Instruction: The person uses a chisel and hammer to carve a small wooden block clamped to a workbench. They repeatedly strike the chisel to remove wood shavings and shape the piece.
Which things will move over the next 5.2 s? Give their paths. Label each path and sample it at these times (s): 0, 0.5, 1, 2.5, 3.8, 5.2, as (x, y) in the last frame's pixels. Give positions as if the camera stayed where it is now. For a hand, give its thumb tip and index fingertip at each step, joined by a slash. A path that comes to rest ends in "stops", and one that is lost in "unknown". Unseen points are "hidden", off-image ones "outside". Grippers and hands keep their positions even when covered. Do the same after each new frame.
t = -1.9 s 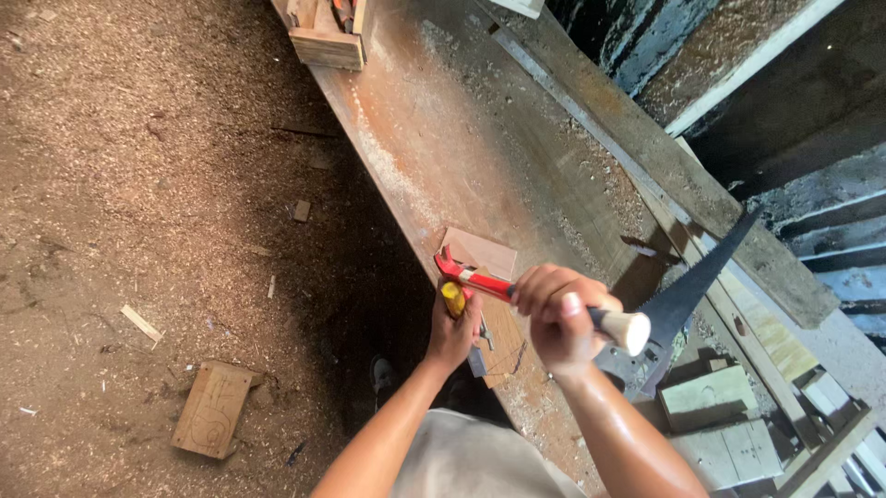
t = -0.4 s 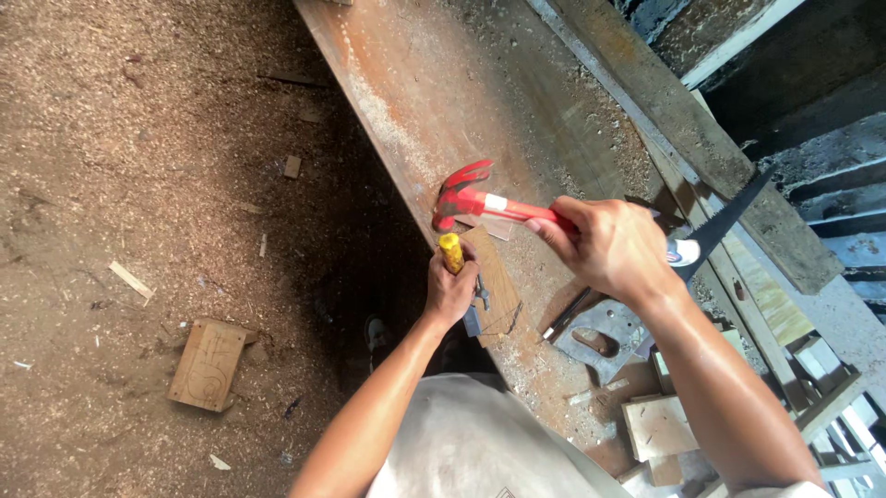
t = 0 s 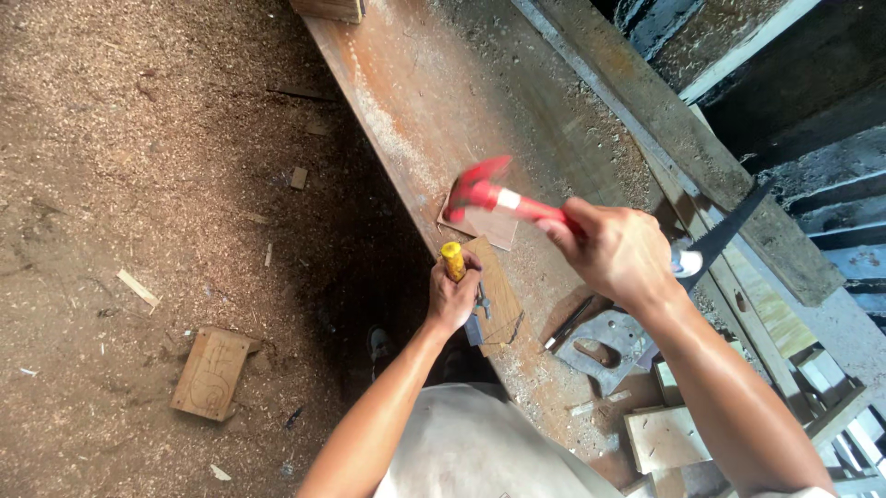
red claw hammer: (545, 214) (532, 230) (556, 205) (541, 211) (550, 210) (514, 211)
left hand: (475, 271)/(478, 270) (478, 267)/(471, 262) (479, 259)/(469, 279) (479, 262)/(468, 276) (477, 260)/(473, 266) (467, 253)/(463, 270)
right hand: (541, 232)/(564, 230) (532, 248)/(569, 249) (549, 219)/(578, 225) (536, 232)/(563, 225) (534, 226)/(564, 224) (509, 234)/(549, 230)

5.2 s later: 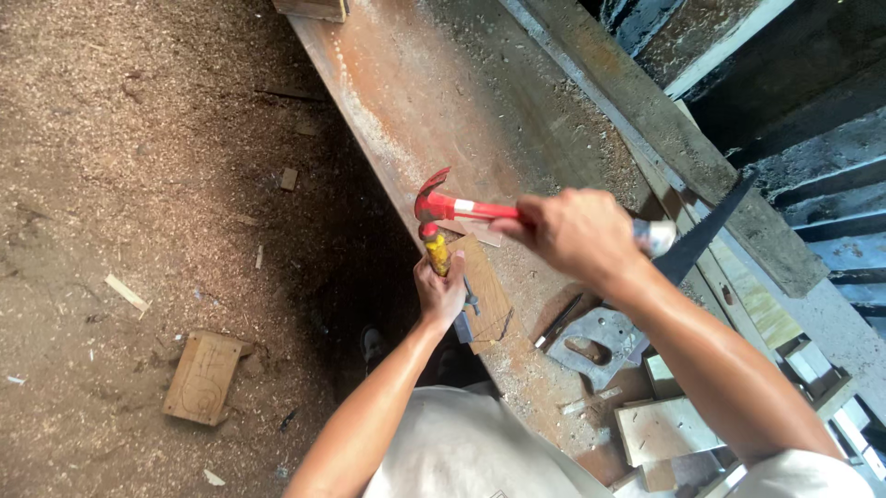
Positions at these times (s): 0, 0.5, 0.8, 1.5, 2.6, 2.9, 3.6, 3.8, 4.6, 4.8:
red claw hammer: (504, 213) (510, 213) (500, 207) (496, 184) (489, 198) (494, 186) (493, 167) (498, 151) (480, 199) (482, 185)
right hand: (499, 236)/(539, 231) (504, 228)/(549, 223) (500, 227)/(539, 213) (490, 209)/(532, 201) (481, 210)/(519, 202) (488, 209)/(521, 202) (487, 173)/(508, 178) (491, 162)/(519, 171) (469, 212)/(500, 207) (472, 196)/(500, 200)

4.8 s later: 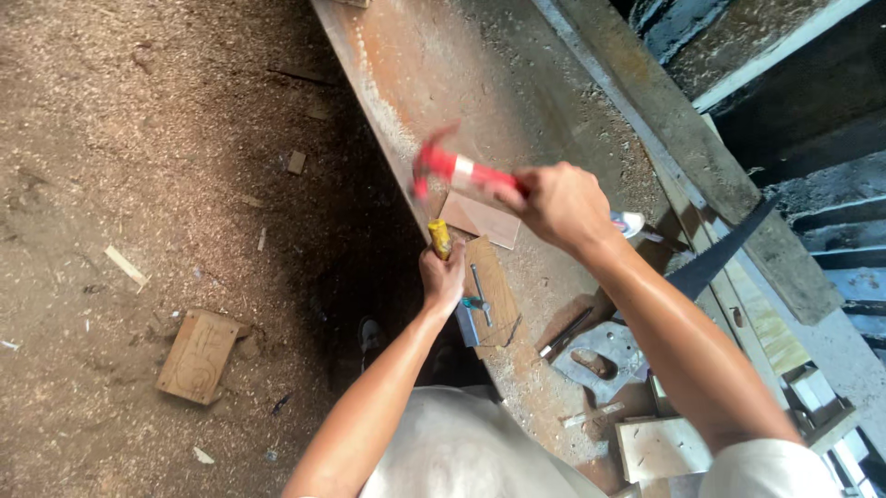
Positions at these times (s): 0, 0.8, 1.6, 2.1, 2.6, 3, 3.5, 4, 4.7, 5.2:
red claw hammer: (497, 180) (498, 196) (522, 162) (515, 175) (513, 170) (496, 178) (505, 184) (515, 141) (517, 134) (533, 175)
right hand: (487, 190)/(514, 196) (495, 212)/(526, 207) (515, 181)/(540, 177) (500, 186)/(532, 190) (502, 188)/(529, 189) (488, 190)/(512, 192) (507, 209)/(539, 201) (505, 158)/(524, 152) (512, 156)/(542, 170) (549, 193)/(556, 192)

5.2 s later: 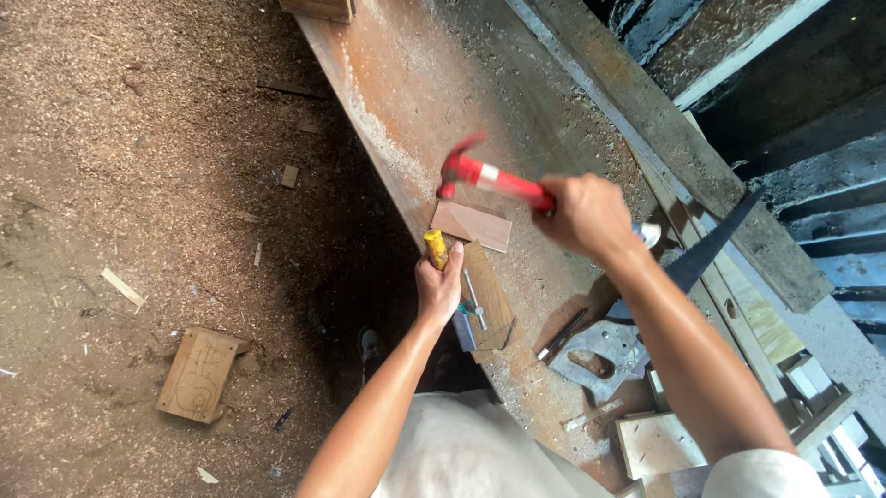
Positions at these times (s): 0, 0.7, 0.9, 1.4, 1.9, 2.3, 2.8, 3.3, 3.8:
red claw hammer: (521, 188) (521, 260) (526, 229) (524, 229) (532, 204) (527, 198) (523, 184) (532, 173) (522, 208)
yellow-handled chisel: (439, 260) (439, 263) (440, 263) (455, 265) (455, 263) (451, 260) (452, 264) (448, 265) (421, 260)
left hand: (458, 244)/(457, 264) (459, 247)/(459, 248) (461, 250)/(470, 256) (473, 252)/(468, 274) (471, 251)/(466, 275) (469, 253)/(465, 276) (469, 255)/(463, 279) (467, 253)/(466, 275) (437, 248)/(441, 268)
right hand: (537, 205)/(544, 204) (556, 283)/(566, 275) (565, 260)/(566, 260) (585, 206)/(597, 213) (594, 201)/(600, 200) (590, 211)/(591, 203) (582, 201)/(577, 196) (583, 209)/(581, 198) (571, 236)/(569, 228)

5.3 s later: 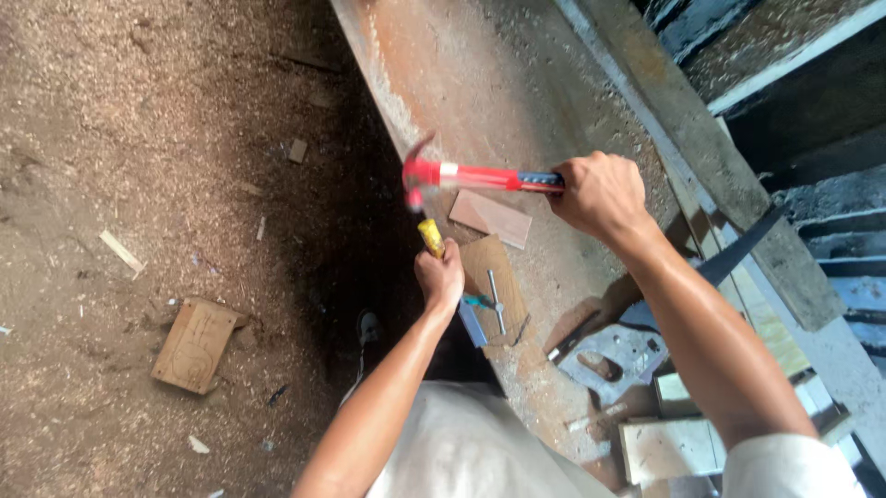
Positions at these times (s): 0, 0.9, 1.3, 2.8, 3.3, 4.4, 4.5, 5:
red claw hammer: (491, 178) (489, 185) (506, 173) (490, 178) (511, 159) stops

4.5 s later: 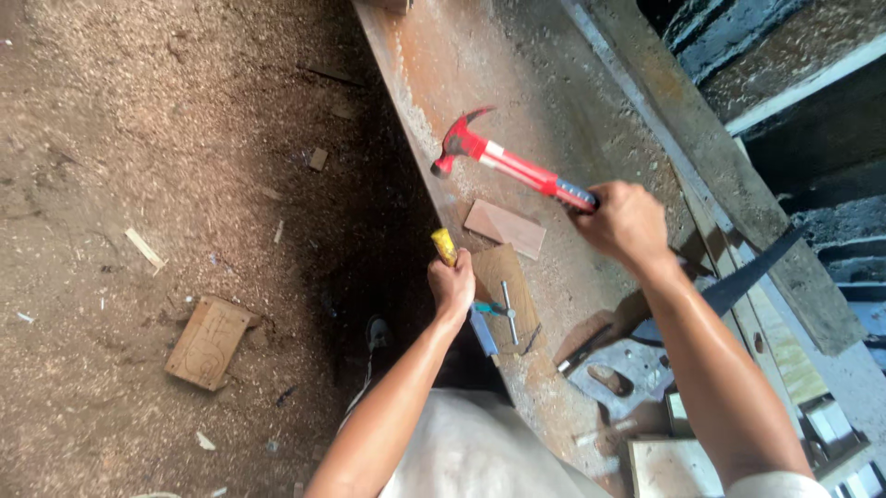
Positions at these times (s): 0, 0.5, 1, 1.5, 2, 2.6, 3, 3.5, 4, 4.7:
red claw hammer: (527, 172) (525, 170) (510, 202) (513, 191) (496, 190) (539, 228) (556, 252) (556, 346) (495, 293) (535, 317)
yellow-handled chisel: (448, 257) (451, 260) (458, 262) (455, 260) (453, 263) (458, 267) (466, 276) (464, 273) (460, 281) (455, 287)
left hand: (462, 250)/(465, 270) (463, 251)/(468, 273) (471, 253)/(470, 270) (467, 252)/(470, 275) (467, 250)/(468, 269) (477, 257)/(475, 276) (474, 266)/(484, 278) (483, 258)/(462, 273) (479, 269)/(456, 283) (475, 294)/(453, 301)
right hand: (572, 205)/(579, 204) (574, 201)/(579, 204) (575, 207)/(584, 208) (569, 201)/(582, 204) (550, 206)/(563, 210) (549, 273)/(565, 274) (554, 292)/(565, 298) (513, 372)/(509, 390) (505, 353)/(519, 359) (512, 359)/(523, 372)

